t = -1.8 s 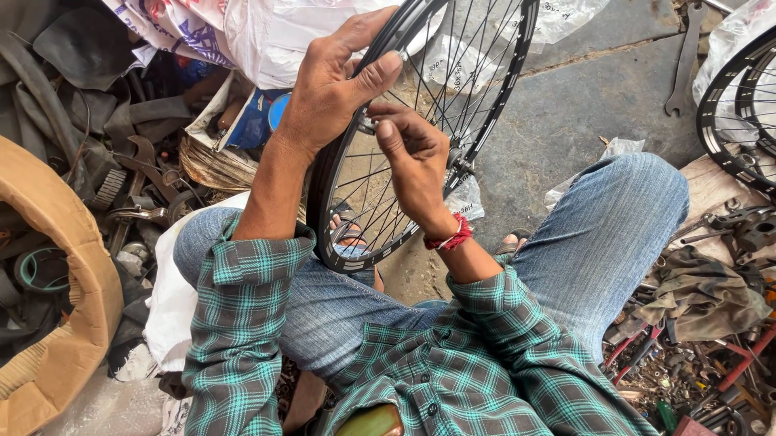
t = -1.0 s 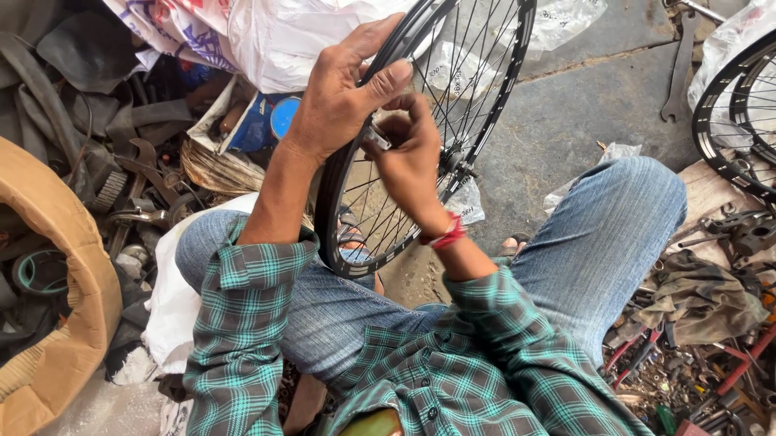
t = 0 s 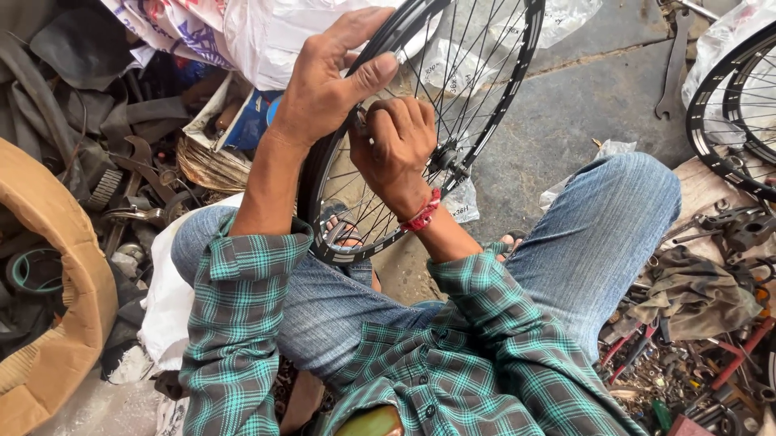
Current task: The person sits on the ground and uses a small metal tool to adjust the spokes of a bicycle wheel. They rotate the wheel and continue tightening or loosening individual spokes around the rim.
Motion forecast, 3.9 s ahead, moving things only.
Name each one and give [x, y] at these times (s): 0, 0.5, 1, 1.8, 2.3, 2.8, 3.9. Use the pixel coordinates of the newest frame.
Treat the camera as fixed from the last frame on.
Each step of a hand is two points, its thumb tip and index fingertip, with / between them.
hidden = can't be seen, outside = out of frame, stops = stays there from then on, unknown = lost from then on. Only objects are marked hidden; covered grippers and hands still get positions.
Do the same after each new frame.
small round metal spoke wrench: [363, 119] [366, 125] [368, 126] [369, 124] [370, 128] [355, 150] [346, 153]
right hand: [358, 115]/[373, 125] [356, 147]/[371, 138] [363, 124]/[374, 121] [367, 149]/[354, 124] [360, 143]/[366, 130] [360, 166]/[359, 154] [343, 172]/[350, 146]

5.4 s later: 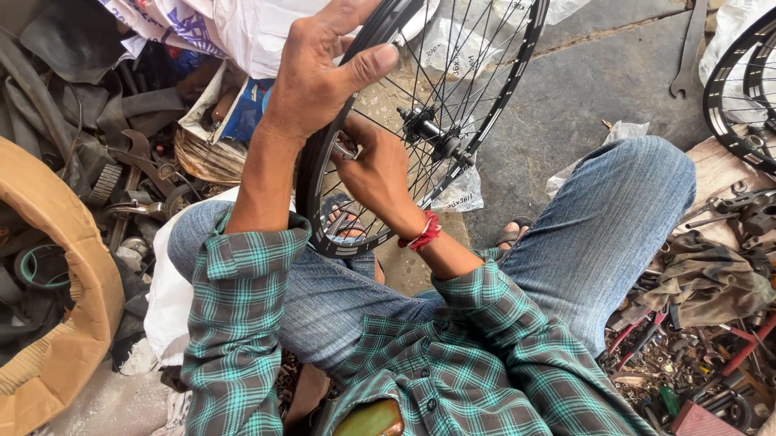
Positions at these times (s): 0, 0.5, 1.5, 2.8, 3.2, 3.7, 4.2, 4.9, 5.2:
black spoked bicycle wheel: [432, 116] [431, 114] [428, 116] [432, 132] [438, 130] [435, 131] [438, 125] stops
small round metal spoke wrench: [346, 148] [338, 139] [342, 133] [348, 151] [356, 160] [356, 161] [351, 148] stops
left hand: [391, 59]/outside [375, 51]/outside [383, 51]/outside [402, 80]/[402, 18] [420, 88]/[426, 21] [413, 93]/[418, 22] [401, 70]/[402, 8] [400, 75]/[403, 16] [400, 73]/[402, 18]
right hand: [325, 149]/[331, 120] [350, 142]/[340, 131] [345, 148]/[337, 109] [338, 172]/[353, 130] [356, 156]/[362, 149] [348, 178]/[338, 140] [342, 158]/[359, 138] [344, 173]/[359, 164] [341, 174]/[356, 169]

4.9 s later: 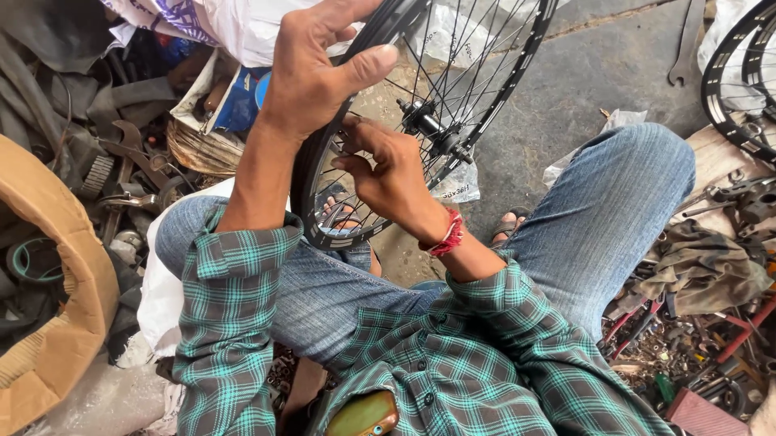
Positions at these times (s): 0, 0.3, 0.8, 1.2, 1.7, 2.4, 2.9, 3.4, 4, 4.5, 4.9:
black spoked bicycle wheel: [432, 109] [433, 109] [423, 107] [422, 107] [418, 104] [418, 105] [418, 103] [412, 101] [415, 102] [425, 101] [428, 104]
small round metal spoke wrench: [342, 142] [341, 142] [344, 143] [342, 138] [337, 152] [331, 157] [334, 154] [346, 160] [342, 160] [348, 158] [352, 166]
left hand: [389, 58]/outside [389, 56]/outside [401, 55]/outside [395, 54]/outside [379, 41]/[380, 10] [379, 44]/[374, 20] [379, 34]/[378, 11] [385, 21]/[382, 7] [376, 18]/[371, 8] [383, 20]/outside [406, 45]/[400, 1]
right hand: [335, 161]/[350, 152] [333, 163]/[348, 157] [352, 156]/[359, 152] [344, 154]/[347, 143] [361, 167]/[347, 160] [340, 168]/[341, 159] [337, 177]/[346, 145] [343, 182]/[341, 150] [350, 179]/[358, 175] [342, 175]/[354, 140] [353, 186]/[349, 156]

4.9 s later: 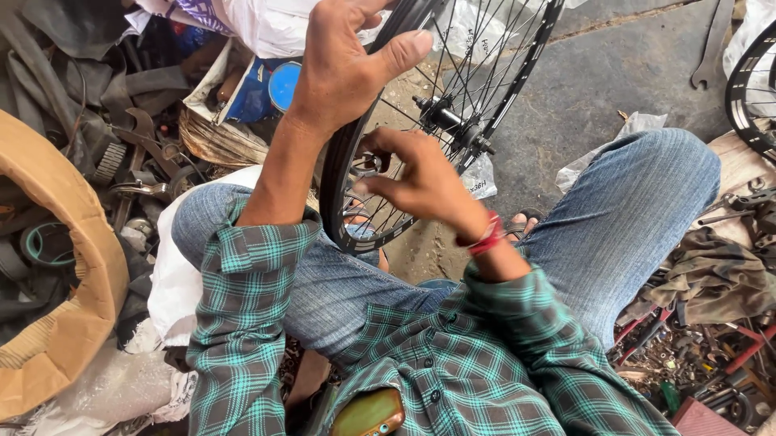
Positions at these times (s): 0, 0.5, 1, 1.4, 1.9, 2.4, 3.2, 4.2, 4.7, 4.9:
black spoked bicycle wheel: [447, 104] [449, 106] [442, 108] [443, 111] [446, 113] [475, 98] [493, 102] [500, 98] [500, 99] [507, 101]
small round metal spoke wrench: [366, 163] [366, 161] [370, 168] [363, 168] [361, 165] [440, 64] [406, 103] [401, 102] [406, 96] [413, 105]
left hand: [428, 42]/outside [426, 33]/[423, 4] [418, 33]/[412, 6] [408, 32]/[409, 3] [408, 37]/[410, 1] [446, 101]/outside [430, 67]/outside [438, 59]/outside [435, 55]/outside [446, 68]/outside
right hand: [366, 184]/[363, 153] [362, 168]/[369, 152] [371, 160]/[384, 174] [366, 187]/[378, 180] [362, 182]/[372, 177] [438, 83]/[449, 80] [407, 112]/[415, 104] [396, 115]/[413, 113] [391, 116]/[413, 75] [399, 101]/[416, 65]

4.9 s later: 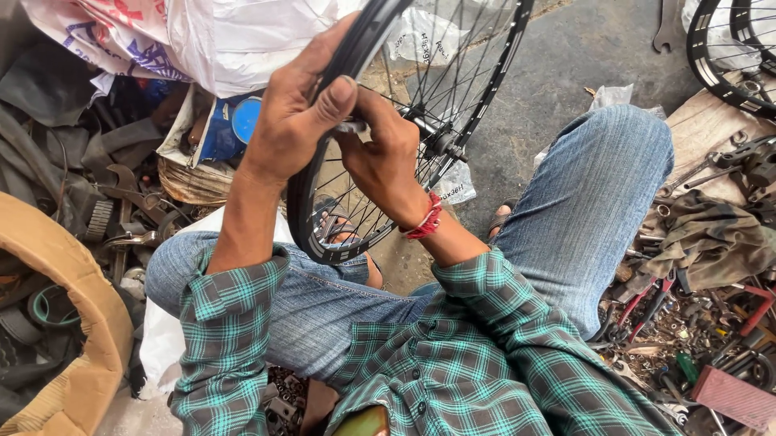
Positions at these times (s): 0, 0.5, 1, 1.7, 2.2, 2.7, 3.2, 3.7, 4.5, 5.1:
black spoked bicycle wheel: [424, 114] [420, 124] [399, 129] [402, 125] [408, 127] [404, 121] [395, 114] [392, 116] [400, 118] [388, 114]
small round metal spoke wrench: [350, 126] [356, 129] [361, 131] [342, 130] [374, 130] [348, 136] [323, 142] [327, 144] [329, 149] [335, 147]
left hand: [350, 95]/[360, 23] [373, 115]/[385, 36] [363, 120]/[363, 89] [357, 110]/[359, 66] [373, 116]/[369, 37] [354, 101]/[345, 30] [341, 76]/[337, 15] [339, 78]/[343, 29] [347, 87]/[343, 76] [336, 77]/[331, 68]
right hand: [338, 123]/[343, 89] [366, 134]/[355, 109] [355, 142]/[353, 121] [321, 148]/[338, 103] [344, 117]/[359, 108] [367, 108]/[365, 96] [336, 153]/[332, 142] [329, 154]/[329, 138] [328, 166]/[323, 136] [320, 157]/[319, 132]

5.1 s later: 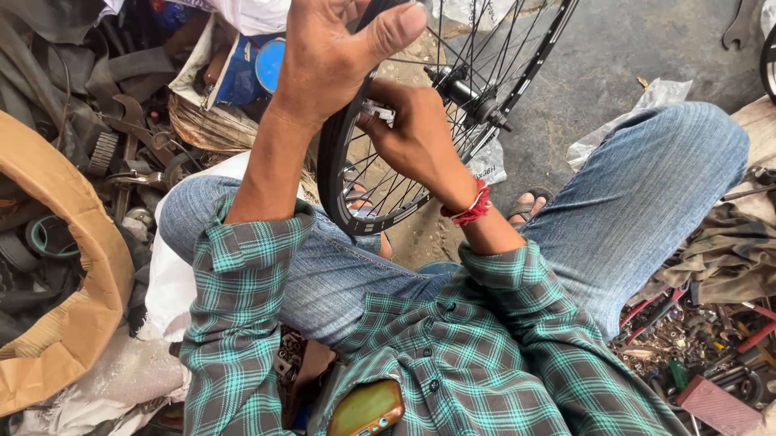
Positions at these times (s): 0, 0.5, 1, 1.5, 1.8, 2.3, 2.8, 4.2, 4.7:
small round metal spoke wrench: [377, 111] [374, 112] [377, 113] [367, 109] [366, 110] [372, 105] [383, 104] [345, 130] [353, 127]
left hand: [409, 30]/[398, 18] [413, 32]/[411, 19] [421, 32]/[412, 26] [410, 38]/[403, 21] [411, 45]/[408, 13] [416, 35]/outside [393, 22]/[385, 10] [391, 29]/outside [405, 30]/outside
right hand: [358, 121]/[362, 93] [373, 130]/[356, 107] [364, 114]/[389, 115] [364, 133]/[374, 112] [372, 126]/[370, 94] [354, 127]/[377, 97] [377, 110]/[390, 95] [341, 149]/[341, 104] [338, 155]/[352, 104]

